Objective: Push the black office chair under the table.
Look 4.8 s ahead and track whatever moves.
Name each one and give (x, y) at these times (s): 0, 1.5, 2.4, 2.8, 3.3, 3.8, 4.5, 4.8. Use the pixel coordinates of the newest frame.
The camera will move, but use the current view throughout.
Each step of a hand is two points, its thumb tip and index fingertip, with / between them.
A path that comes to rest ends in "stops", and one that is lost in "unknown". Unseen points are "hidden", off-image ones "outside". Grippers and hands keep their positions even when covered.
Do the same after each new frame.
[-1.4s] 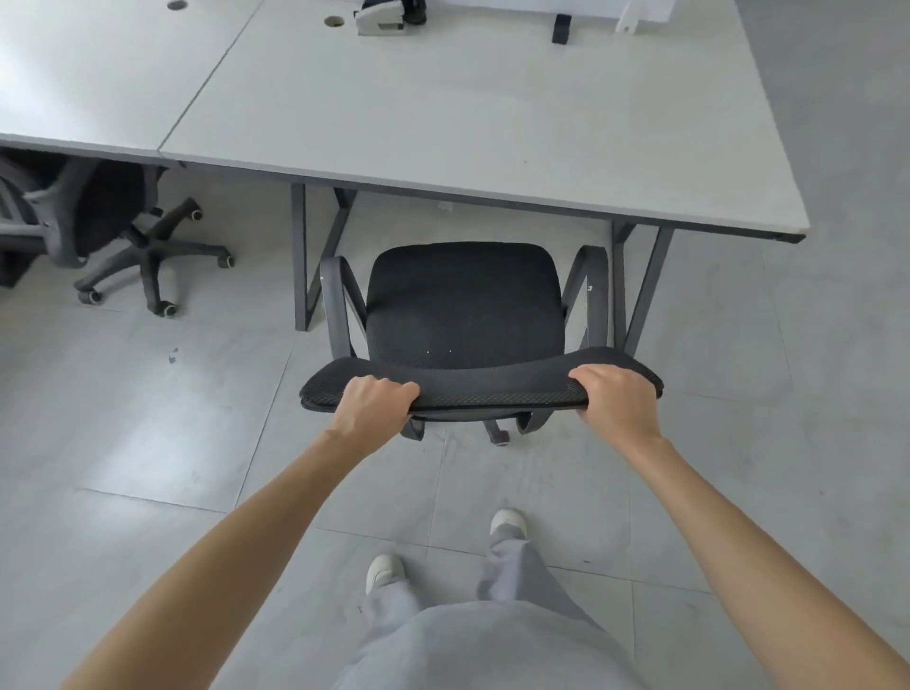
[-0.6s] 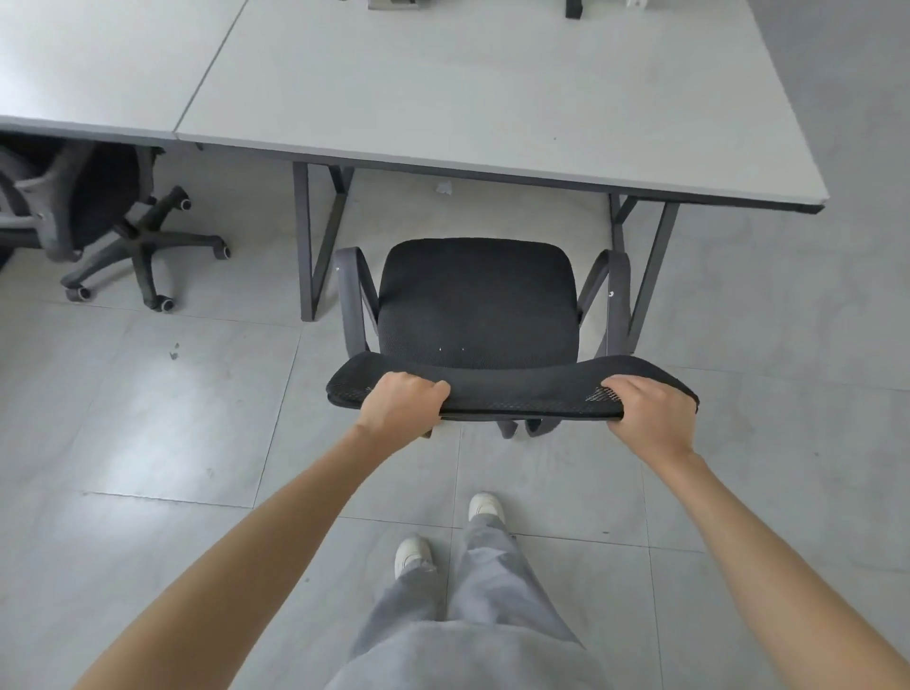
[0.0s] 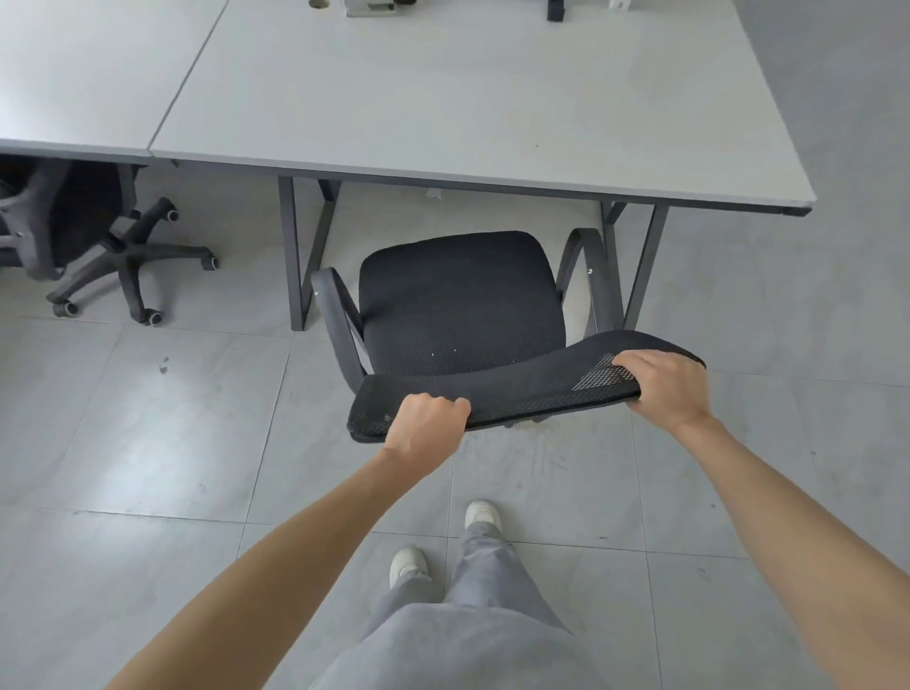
black office chair with black base: (483, 349) (446, 224) (442, 190) (441, 190) (397, 282) (397, 282) hidden hidden
left hand: (440, 429)/(445, 423) (360, 276)/(366, 255) (385, 196)/(383, 187) (387, 214)/(390, 181) (525, 261)/(549, 254) (806, 293)/(820, 302) outside outside
right hand: (636, 399)/(620, 371) (544, 275)/(533, 273) (526, 227)/(524, 205) (524, 215)/(521, 194) (597, 373)/(600, 353) (846, 430)/(858, 412) outside outside

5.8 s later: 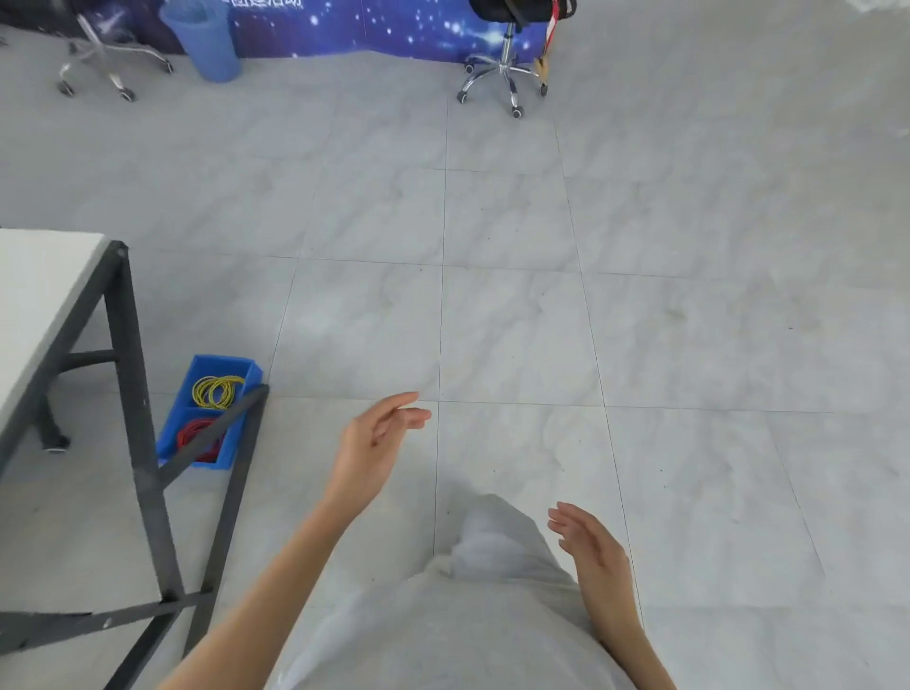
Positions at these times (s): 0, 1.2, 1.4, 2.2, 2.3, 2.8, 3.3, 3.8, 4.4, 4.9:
black office chair with black base: (51, 424) (51, 424) (51, 424) (51, 424) (51, 424) (51, 424) (51, 424) outside outside outside
left hand: (406, 412)/(422, 400) (260, 34)/(265, 17) (228, 34)/(230, 18) outside outside outside outside outside outside outside
right hand: (566, 531)/(552, 510) (366, 65)/(355, 60) (322, 35)/(311, 31) outside outside outside outside outside outside outside

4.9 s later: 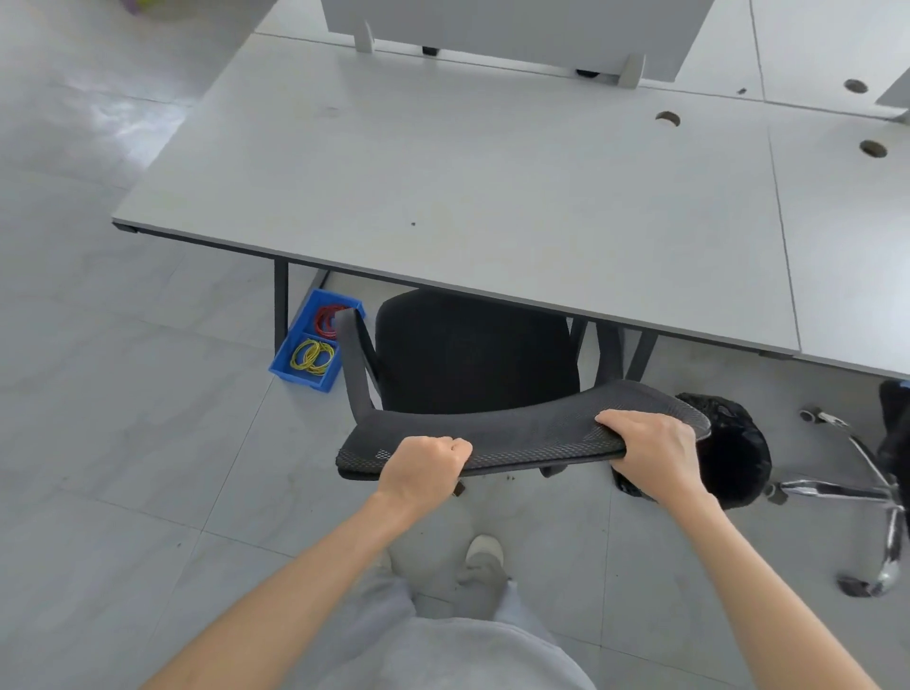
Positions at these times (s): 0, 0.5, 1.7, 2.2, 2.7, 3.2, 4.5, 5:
black office chair with black base: (491, 398) (450, 406) (462, 368) (453, 362) (455, 351) (453, 353) (569, 362) (569, 362)
left hand: (423, 496)/(440, 479) (310, 484)/(322, 474) (364, 368)/(368, 365) (351, 347)/(364, 337) (365, 324)/(381, 303) (375, 314)/(385, 296) outside outside
right hand: (620, 456)/(604, 429) (492, 521)/(487, 495) (512, 393)/(507, 385) (503, 381)/(502, 363) (506, 358)/(512, 336) (502, 329)/(505, 313) outside outside

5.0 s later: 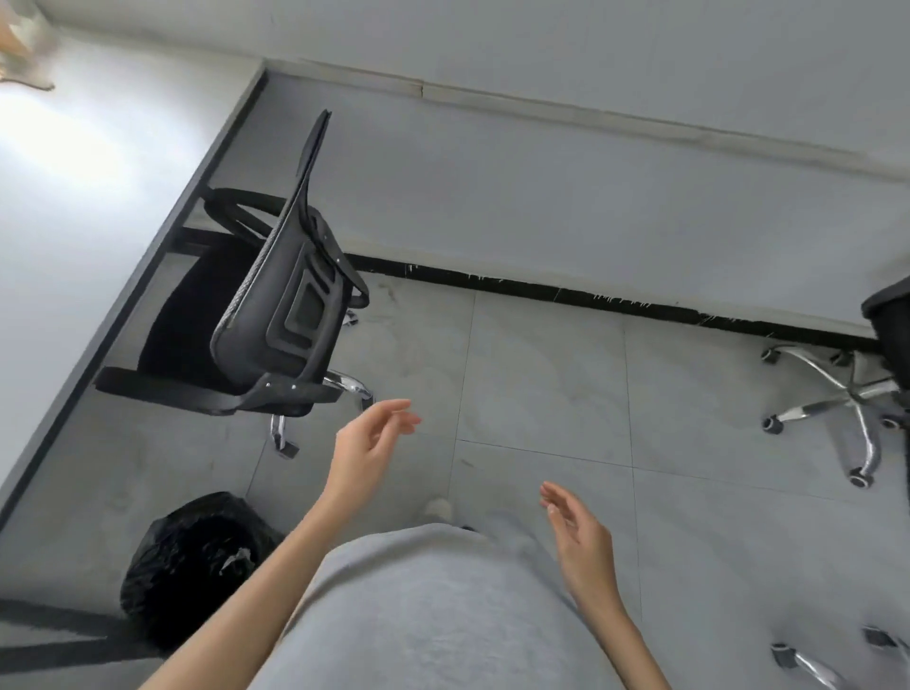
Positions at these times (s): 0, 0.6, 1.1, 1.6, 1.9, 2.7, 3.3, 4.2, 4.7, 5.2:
black office chair with chrome base: (256, 306) (256, 306) (256, 306) (285, 337) (271, 317) (298, 368) (311, 386) (250, 367) (235, 370) (224, 364)
left hand: (395, 420)/(414, 409) (428, 296)/(433, 283) (304, 248)/(274, 242) (301, 298)/(284, 282) (276, 218)/(281, 220) (357, 348)/(344, 335) (299, 402)/(307, 413) (176, 344)/(168, 339) (121, 335)/(107, 333) (129, 309)/(115, 311)
right hand: (548, 507)/(538, 487) (495, 218)/(478, 214) (334, 179)/(301, 156) (316, 183)/(305, 179) (273, 131)/(262, 135) (351, 216)/(340, 211) (395, 295)/(385, 284) (257, 235)/(248, 222) (212, 240)/(201, 225) (186, 218)/(177, 224)

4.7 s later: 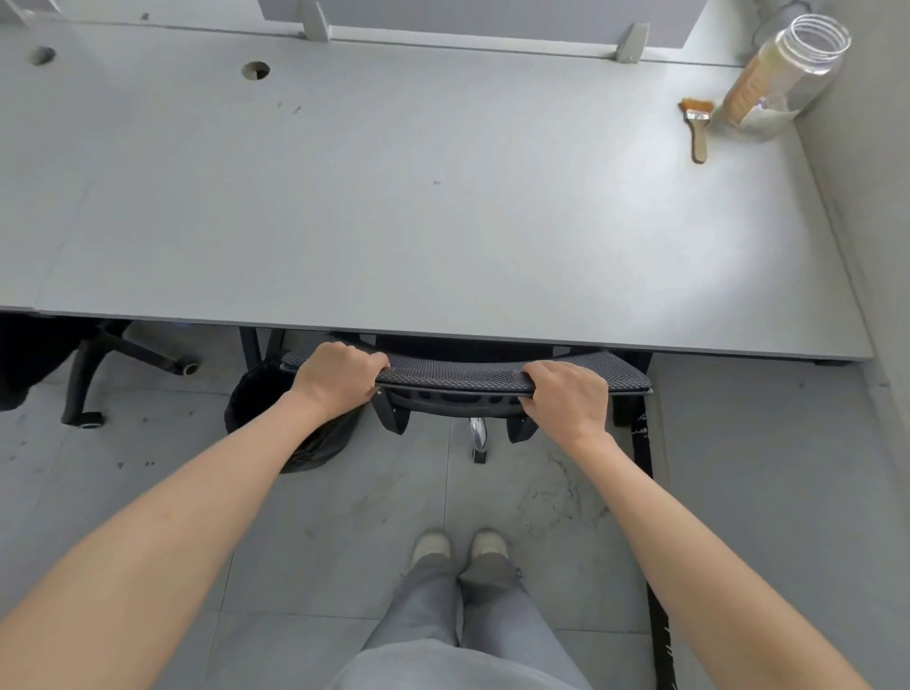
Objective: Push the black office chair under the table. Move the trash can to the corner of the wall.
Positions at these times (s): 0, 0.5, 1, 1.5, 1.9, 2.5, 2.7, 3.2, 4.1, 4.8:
black office chair with chrome base: (462, 381) (462, 376) (476, 357) stops
trash can with black liner: (270, 413) (270, 413) (270, 413) (270, 413) (270, 413) (270, 413) (270, 413) (282, 420) (184, 647) outside
left hand: (377, 371)/(385, 351) (392, 381)/(396, 361) (341, 554)/(341, 518) outside/(236, 673) (46, 595)/(70, 566) (148, 491)/(164, 479) (187, 466)/(197, 455) (244, 429)/(242, 423) (97, 616)/(97, 605) outside
right hand: (525, 405)/(537, 393) (527, 391)/(523, 376) (525, 520)/(504, 496) (378, 566)/(351, 561) (238, 519)/(223, 505) (265, 468)/(267, 459) (288, 464)/(290, 456) (324, 428)/(319, 428) outside outside

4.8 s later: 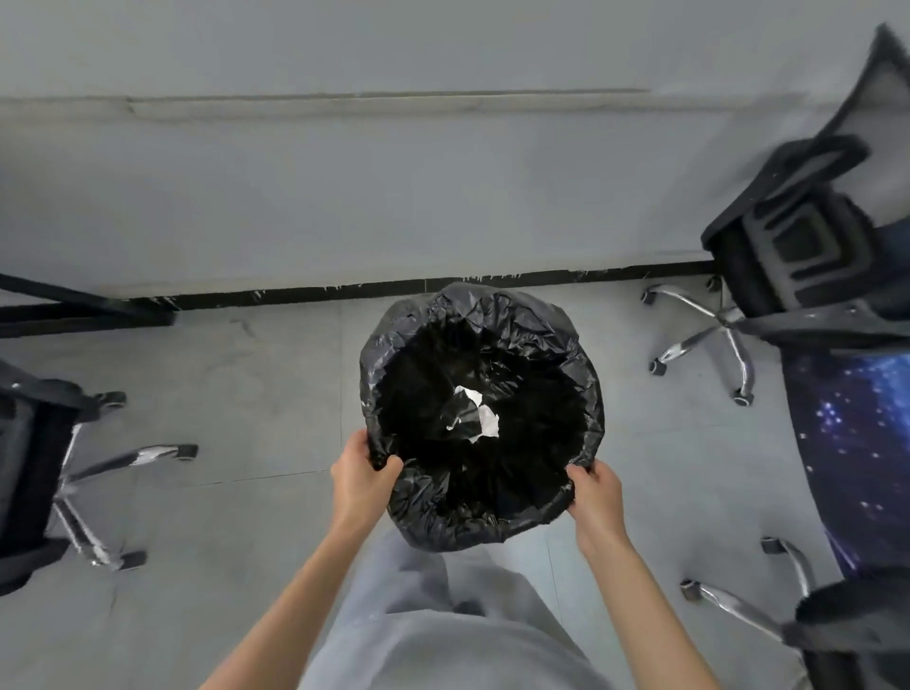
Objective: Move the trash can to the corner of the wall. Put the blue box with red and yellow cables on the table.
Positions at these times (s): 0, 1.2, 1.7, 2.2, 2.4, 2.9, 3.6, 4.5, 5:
trash can with black liner: (481, 414) (632, 286) (635, 287) (636, 286) (637, 284) (637, 284) (637, 284) hidden hidden
left hand: (390, 461)/(387, 445) (591, 269)/(589, 264) (600, 278)/(595, 275) (601, 277)/(588, 270) (624, 260)/(621, 262) (710, 193)/(722, 197) (747, 330)/(752, 345) outside unknown
right hand: (566, 471)/(558, 464) (660, 328)/(655, 328) (657, 326)/(654, 324) (654, 316)/(656, 320) (664, 300)/(670, 296) (750, 269)/(762, 264) (567, 372)/(599, 383) outside outside

